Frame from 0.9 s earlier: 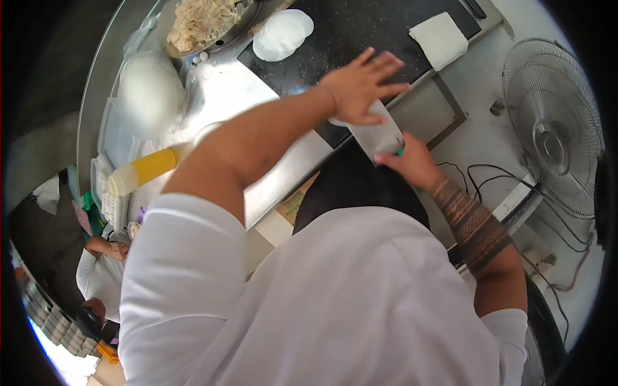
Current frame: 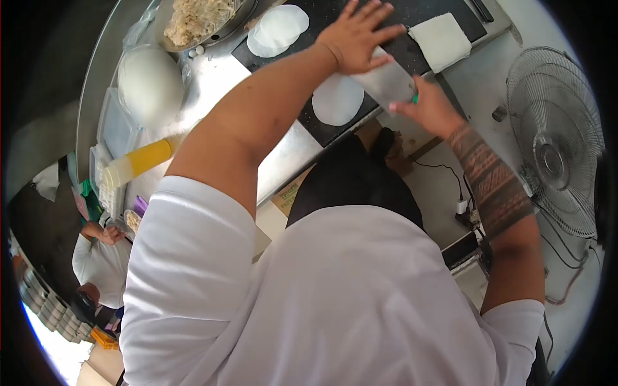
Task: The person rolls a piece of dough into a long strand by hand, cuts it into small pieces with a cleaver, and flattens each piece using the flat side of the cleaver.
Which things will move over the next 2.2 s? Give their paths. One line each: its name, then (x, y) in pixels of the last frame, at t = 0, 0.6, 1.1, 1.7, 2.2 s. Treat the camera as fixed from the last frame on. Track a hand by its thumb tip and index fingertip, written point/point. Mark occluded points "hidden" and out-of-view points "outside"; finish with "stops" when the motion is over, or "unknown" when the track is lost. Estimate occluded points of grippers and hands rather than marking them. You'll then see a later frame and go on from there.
steel cleaver with green handle: (386, 83) (406, 84) (353, 123) (359, 124) (240, 151)
thin round white dough wrapper: (338, 99) (324, 98) (328, 50) (283, 23) (283, 23)
long white dough strand: (194, 134) (194, 134) (194, 134) (194, 134) (184, 161)
left hand: (388, 58)/(401, 26) (316, 88)/(316, 78) (307, 51)/(309, 24) (245, 106)/(229, 93) (232, 154)/(219, 152)
right hand: (393, 106)/(405, 87) (416, 126)/(428, 112) (373, 163)/(385, 150) (380, 162)/(388, 147) (290, 154)/(284, 145)

